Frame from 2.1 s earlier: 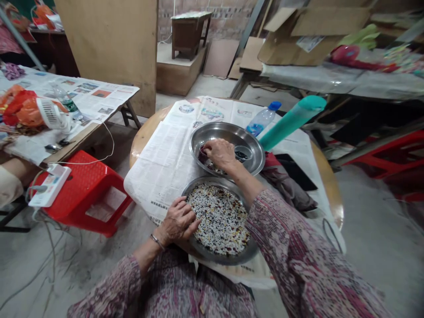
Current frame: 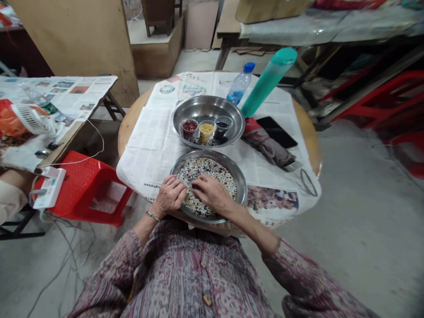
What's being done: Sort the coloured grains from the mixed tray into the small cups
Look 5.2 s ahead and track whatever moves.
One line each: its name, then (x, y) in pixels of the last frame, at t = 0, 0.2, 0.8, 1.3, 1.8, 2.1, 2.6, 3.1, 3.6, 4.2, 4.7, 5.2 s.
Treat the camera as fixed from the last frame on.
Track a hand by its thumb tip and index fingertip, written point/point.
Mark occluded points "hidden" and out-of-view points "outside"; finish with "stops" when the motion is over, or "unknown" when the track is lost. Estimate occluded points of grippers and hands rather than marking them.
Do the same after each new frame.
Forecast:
right hand: (194, 190)/(191, 187) (192, 207)/(187, 207) (188, 171)/(189, 163) (215, 189)/(211, 188) (209, 175)/(202, 173) (190, 190)/(190, 182) (212, 184)/(206, 184) (193, 197)/(186, 194) (211, 173)/(208, 166) (202, 183)/(198, 181) (206, 184)/(193, 183) (213, 128)/(209, 129)

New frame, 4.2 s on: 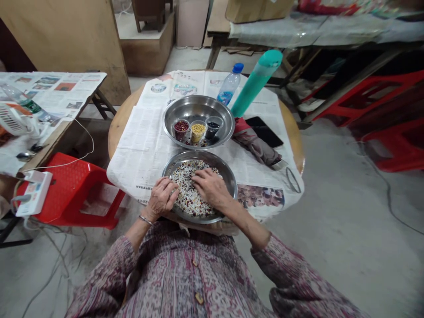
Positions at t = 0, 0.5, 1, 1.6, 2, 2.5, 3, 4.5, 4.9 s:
left hand: (177, 191)/(180, 190) (177, 191)/(180, 192) (176, 191)/(180, 192) (176, 192)/(179, 193) (177, 191)/(179, 193) (177, 191)/(180, 193) (177, 191)/(181, 191) (180, 203)/(187, 187) (201, 202)/(208, 199)
right hand: (194, 184)/(190, 182) (198, 185)/(185, 184) (203, 129)/(200, 130) (198, 130)/(195, 131) (199, 153)/(196, 155) (195, 177)/(193, 177) (196, 181)/(191, 181) (206, 194)/(204, 195) (220, 191)/(214, 187)

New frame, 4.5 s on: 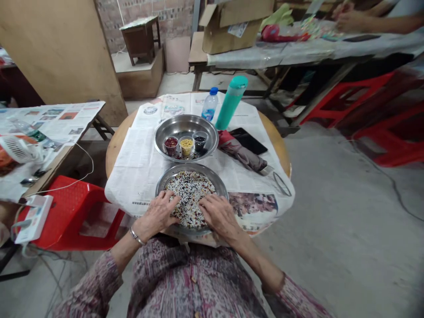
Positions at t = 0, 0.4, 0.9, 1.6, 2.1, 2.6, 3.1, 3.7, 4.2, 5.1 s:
left hand: (176, 217)/(181, 200) (197, 214)/(203, 211) (187, 186)/(190, 184) (199, 185)/(203, 182) (199, 211)/(204, 209) (197, 178)/(198, 181) (201, 137)/(200, 137) (200, 136)/(198, 137) (204, 135)/(201, 139) (193, 195)/(198, 193)
right hand: (201, 205)/(199, 207) (211, 202)/(206, 198) (208, 202)/(204, 200) (213, 204)/(207, 199) (212, 204)/(205, 199) (213, 207)/(207, 204) (212, 207)/(207, 203) (212, 206)/(208, 203) (211, 206)/(207, 204) (210, 209)/(206, 207)

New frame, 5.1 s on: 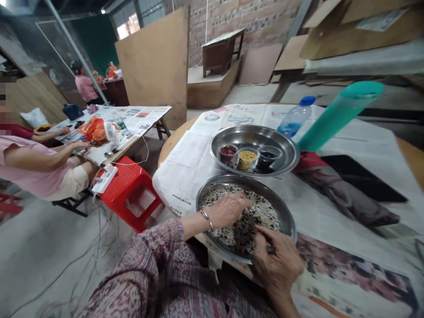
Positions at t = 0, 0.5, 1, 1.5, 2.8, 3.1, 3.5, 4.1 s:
mixed coloured grains: (244, 218) (238, 215) (242, 215) (242, 216) (239, 220) (236, 218) (235, 214) (239, 215)
left hand: (240, 209)/(248, 210) (261, 224)/(272, 223) (238, 238)/(246, 223) (243, 227)/(242, 209) unknown
right hand: (261, 233)/(256, 228) (261, 233)/(259, 227) (260, 232)/(256, 226) (255, 232)/(250, 224) (243, 210)/(238, 206) (249, 212)/(238, 204) (238, 222)/(237, 211) (249, 233)/(249, 219)

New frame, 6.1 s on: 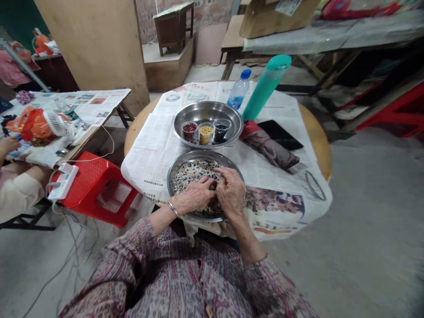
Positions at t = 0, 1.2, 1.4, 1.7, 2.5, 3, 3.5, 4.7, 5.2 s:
left hand: (212, 197)/(214, 195) (192, 189)/(194, 191) (191, 189)/(194, 192) (192, 190)/(194, 192) (193, 190)/(194, 192) (192, 191)/(193, 193) (193, 191)/(194, 193) (190, 186)/(187, 189) (184, 183)/(184, 188)
right hand: (223, 177)/(212, 170) (196, 184)/(191, 177) (202, 182)/(197, 181) (210, 181)/(200, 174) (205, 182)/(200, 178) (204, 182)/(200, 181) (206, 184)/(210, 175) (203, 193)/(199, 186) (197, 179)/(200, 170)

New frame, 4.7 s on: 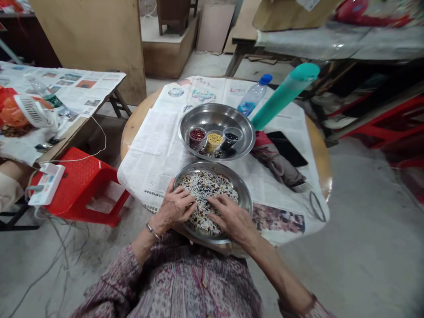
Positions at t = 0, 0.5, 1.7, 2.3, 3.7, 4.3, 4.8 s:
left hand: (198, 203)/(194, 205) (192, 200)/(192, 205) (193, 201)/(194, 197) (194, 200)/(193, 203) (193, 199)/(193, 203) (191, 199)/(193, 199) (190, 198)/(193, 189)
right hand: (210, 209)/(206, 200) (203, 191)/(206, 181) (202, 211)/(195, 202) (216, 203)/(218, 195) (204, 207)/(195, 204) (199, 206)/(192, 206) (195, 191)/(191, 187)

